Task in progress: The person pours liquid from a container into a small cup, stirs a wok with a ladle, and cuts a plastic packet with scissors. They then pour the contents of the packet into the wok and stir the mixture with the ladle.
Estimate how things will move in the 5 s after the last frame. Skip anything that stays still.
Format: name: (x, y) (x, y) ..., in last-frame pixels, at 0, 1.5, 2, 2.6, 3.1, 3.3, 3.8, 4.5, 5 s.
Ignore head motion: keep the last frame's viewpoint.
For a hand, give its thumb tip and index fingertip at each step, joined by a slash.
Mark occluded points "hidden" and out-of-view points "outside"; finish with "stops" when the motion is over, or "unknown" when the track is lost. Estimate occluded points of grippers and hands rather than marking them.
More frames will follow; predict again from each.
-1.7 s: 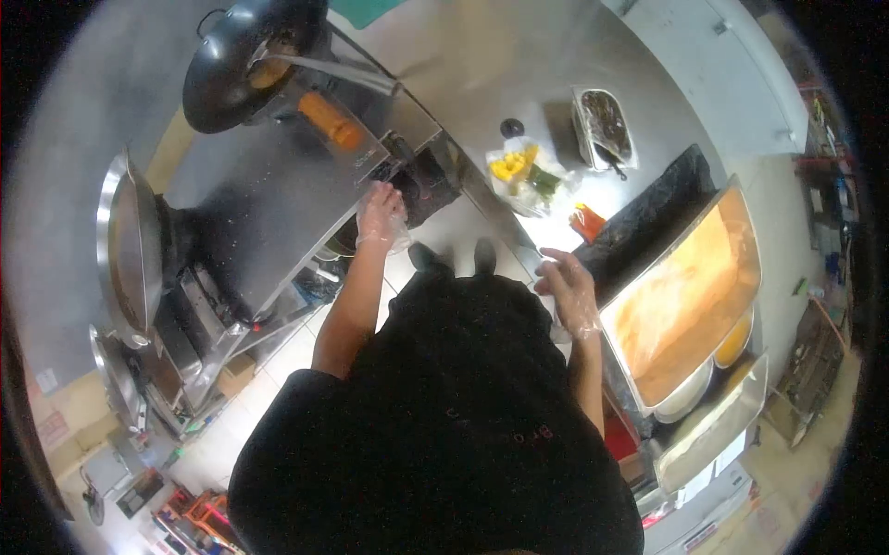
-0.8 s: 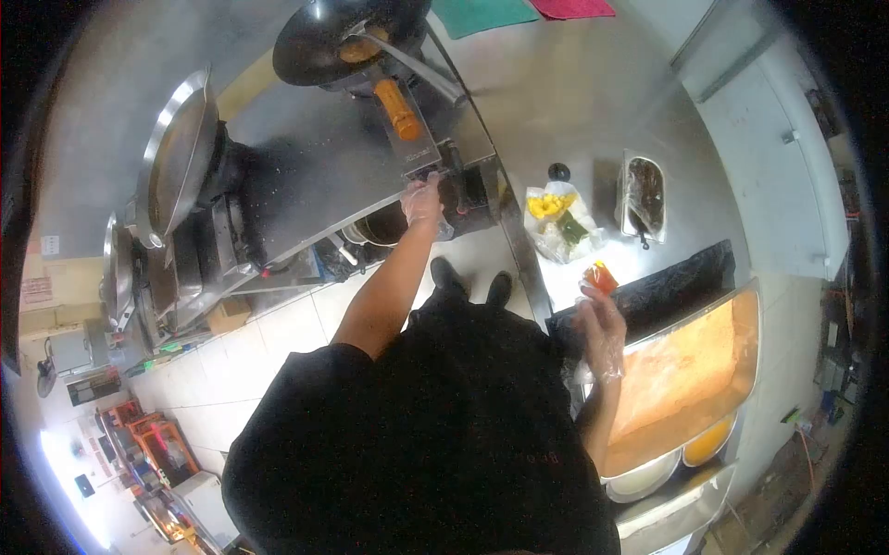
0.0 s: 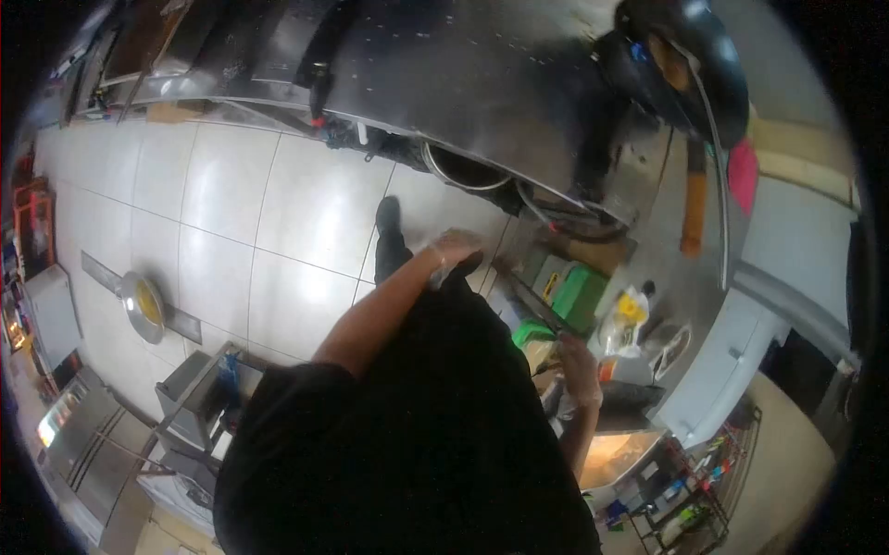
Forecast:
clear plastic packet of orange sauce: (607, 369) (617, 392) (608, 390) (491, 371) (434, 423) (395, 478) (319, 525) (353, 550) (335, 550)
left hand: (467, 250)/(480, 239) (612, 224)/(588, 224) (620, 232)/(595, 225) (507, 369)/(515, 359) (460, 431)/(457, 428) (413, 490)/(413, 479) (334, 536)/(326, 526) outside/(348, 552) outside/(331, 551)
right hand: (562, 346)/(563, 334) (634, 387)/(623, 393) (629, 389)/(616, 387) (517, 372)/(511, 376) (452, 451)/(449, 442) (406, 506)/(407, 497) (315, 544)/(315, 538) (285, 522)/(283, 521) (283, 522)/(278, 517)

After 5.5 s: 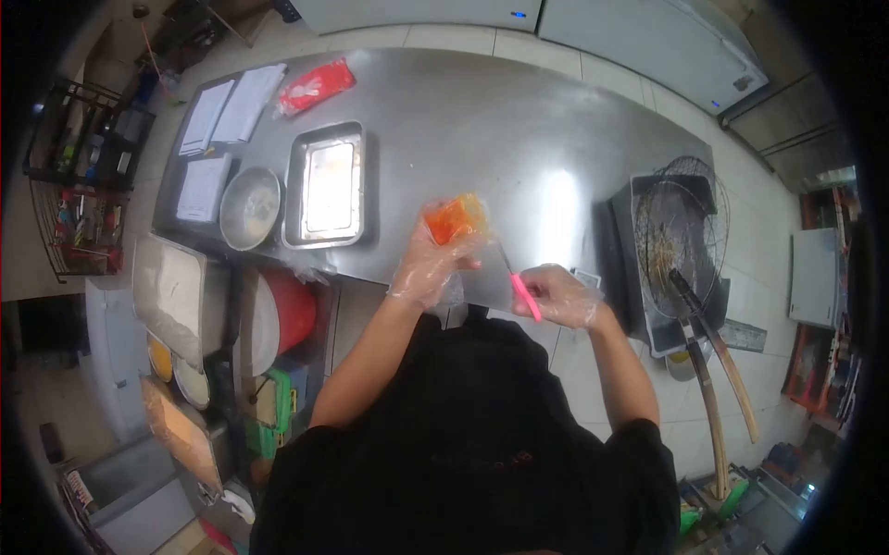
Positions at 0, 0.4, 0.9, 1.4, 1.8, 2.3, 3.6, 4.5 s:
clear plastic packet of orange sauce: (454, 219) (488, 219) (498, 223) (506, 238) (491, 247) (364, 298) outside outside
pink-handled scissors: (518, 284) (536, 277) (530, 275) (522, 265) (519, 281) (530, 246) hidden hidden
left hand: (479, 233)/(455, 199) (516, 235)/(490, 193) (519, 246)/(509, 206) (521, 261)/(519, 242) (503, 260)/(502, 247) (370, 305)/(372, 284) outside outside
right hand: (509, 304)/(520, 299) (531, 302)/(543, 302) (523, 289)/(527, 290) (514, 277)/(517, 285) (515, 290)/(516, 297) (517, 228)/(522, 221) outside outside

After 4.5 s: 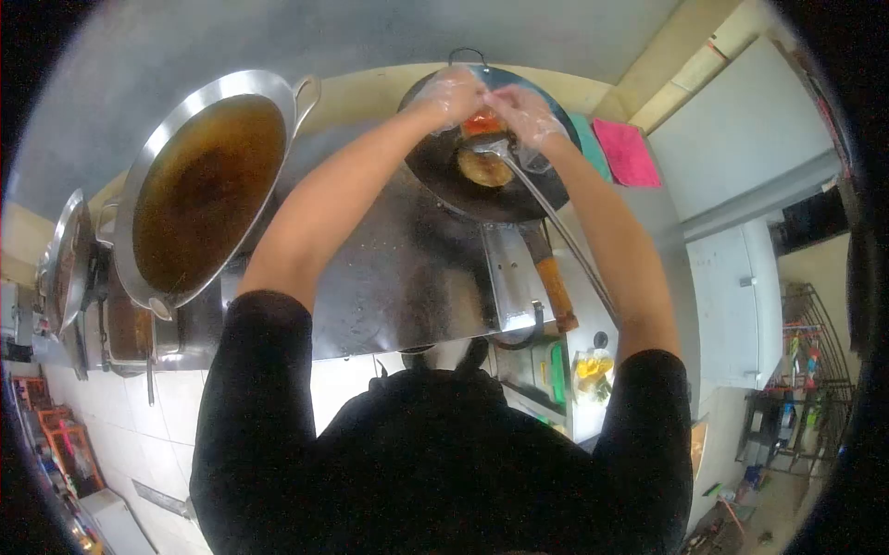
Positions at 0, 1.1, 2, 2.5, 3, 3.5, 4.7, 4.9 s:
clear plastic packet of orange sauce: (482, 121) (485, 128) (490, 132) (494, 131) (493, 138) (487, 145) (494, 137) (486, 143)
left hand: (488, 100)/(476, 96) (473, 109)/(463, 100) (481, 126)/(470, 110) (489, 130)/(477, 122) (482, 130)/(473, 118) (470, 131)/(466, 129) (471, 125)/(469, 123) (467, 123)/(466, 121)
right hand: (488, 94)/(496, 96) (508, 116)/(511, 116) (508, 122)/(509, 122) (507, 124)/(508, 123) (513, 129)/(517, 128) (513, 144)/(509, 139) (516, 130)/(517, 127) (512, 140)/(514, 137)

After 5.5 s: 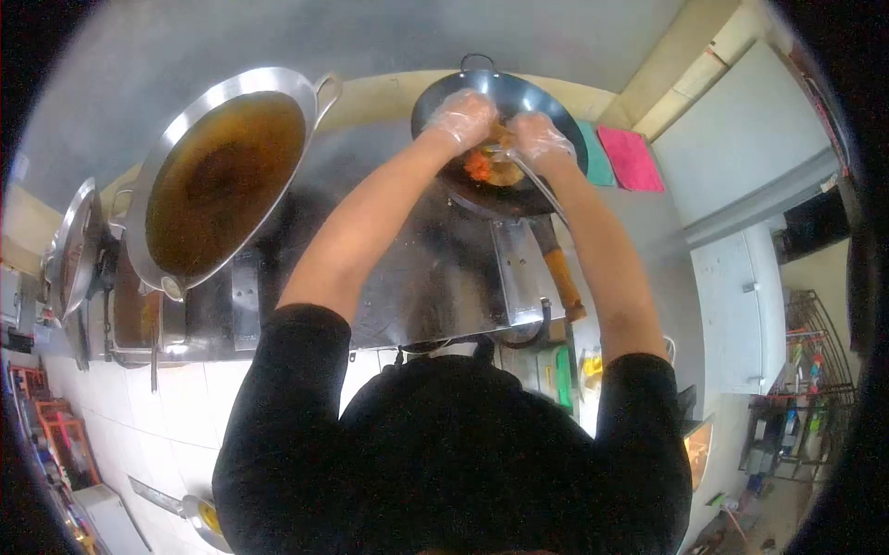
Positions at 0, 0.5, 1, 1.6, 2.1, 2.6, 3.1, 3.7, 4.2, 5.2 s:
clear plastic packet of orange sauce: (500, 135) (512, 122) (394, 271) (293, 459) (186, 496) outside outside outside outside outside
left hand: (483, 115)/(482, 114) (375, 341)/(387, 317) (397, 531)/(403, 529) outside outside outside outside outside outside outside
right hand: (512, 136)/(516, 131) (515, 126)/(528, 130) (386, 314)/(381, 313) (291, 473)/(292, 471) (190, 496)/(192, 495) outside outside outside outside outside

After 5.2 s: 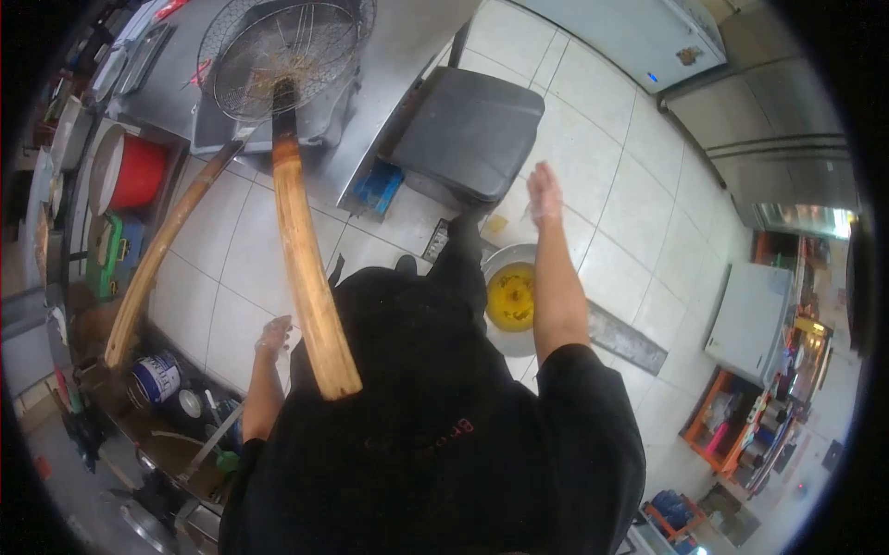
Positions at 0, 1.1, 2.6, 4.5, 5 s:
clear plastic packet of orange sauce: (496, 223) (496, 223) (494, 223) (503, 156) hidden
left hand: (289, 314)/(292, 315) (309, 299)/(311, 296) (322, 396)/(313, 385) (304, 335)/(307, 334) (313, 333)/(318, 330)
right hand: (542, 167)/(543, 160) (516, 317)/(518, 306) (491, 228)/(494, 231) (518, 170)/(517, 166) (510, 271)/(515, 270)

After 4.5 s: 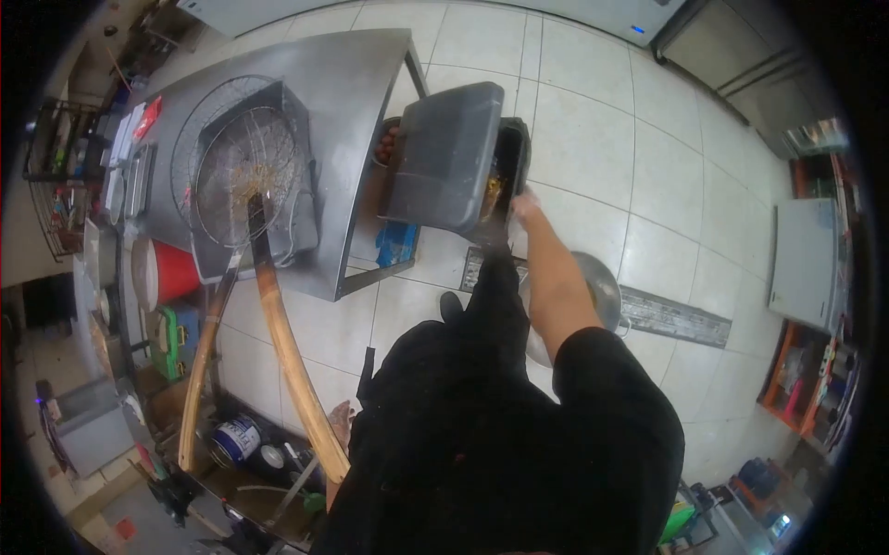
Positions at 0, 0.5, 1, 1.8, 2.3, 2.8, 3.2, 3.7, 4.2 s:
left hand: (345, 402)/(350, 399) (354, 398)/(359, 393) (333, 409)/(334, 404) (274, 503)/(275, 494) (206, 493)/(211, 489) (196, 488)/(202, 484) (168, 485)/(172, 481) (142, 475)/(144, 465) (138, 474)/(139, 468)
right hand: (512, 198)/(511, 192) (530, 302)/(537, 297) (478, 292)/(486, 290) (242, 463)/(260, 440) (181, 446)/(187, 447) (133, 476)/(128, 480) (138, 473)/(138, 476) (127, 475)/(130, 482) (128, 480)/(133, 487)

